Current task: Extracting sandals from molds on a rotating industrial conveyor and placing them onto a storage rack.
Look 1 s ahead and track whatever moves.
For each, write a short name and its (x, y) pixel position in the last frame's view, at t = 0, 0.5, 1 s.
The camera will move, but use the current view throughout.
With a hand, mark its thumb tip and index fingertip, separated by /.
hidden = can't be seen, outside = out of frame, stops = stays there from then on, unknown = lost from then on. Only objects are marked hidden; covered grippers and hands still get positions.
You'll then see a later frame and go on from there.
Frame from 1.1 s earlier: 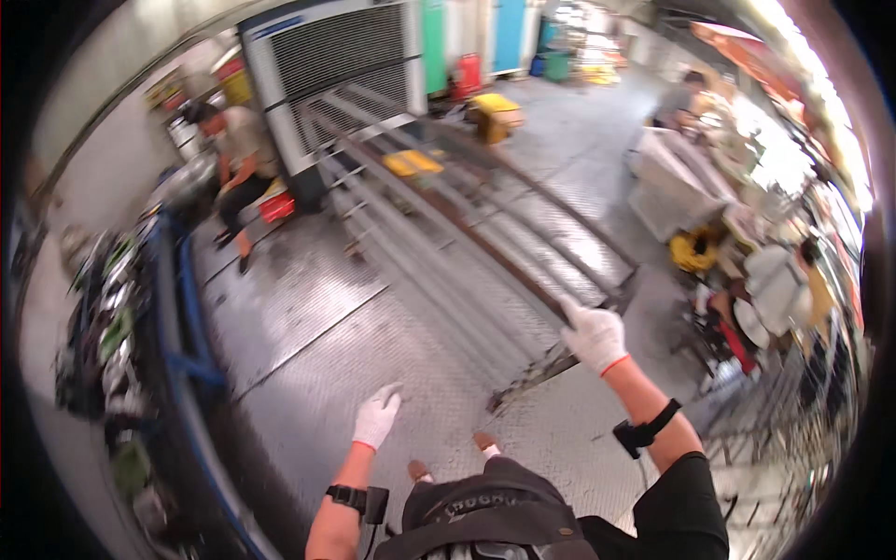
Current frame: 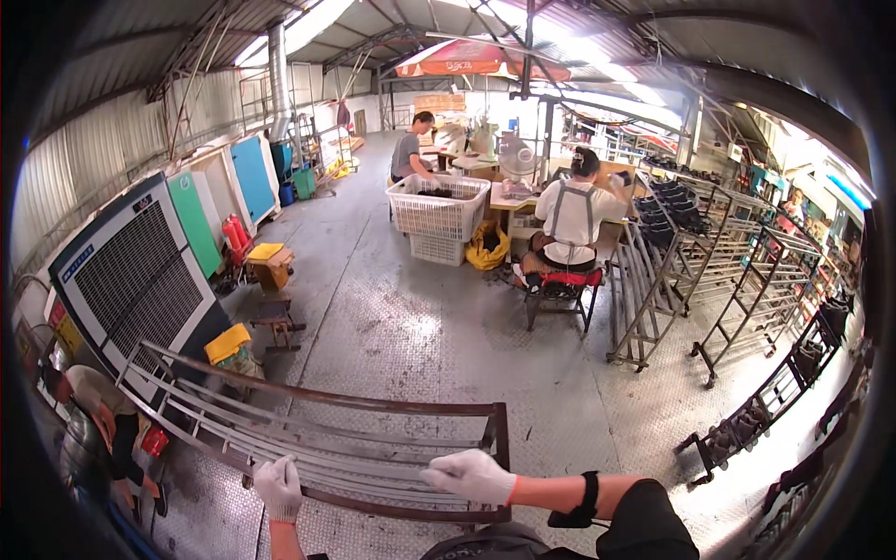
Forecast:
empty metal storage rack: (308, 440) (312, 464) (268, 518)
left hand: (290, 463)/(291, 460) (314, 526)/(297, 514) outside
right hand: (423, 478)/(438, 481) (430, 531)/(417, 533) (398, 512)/(391, 515)

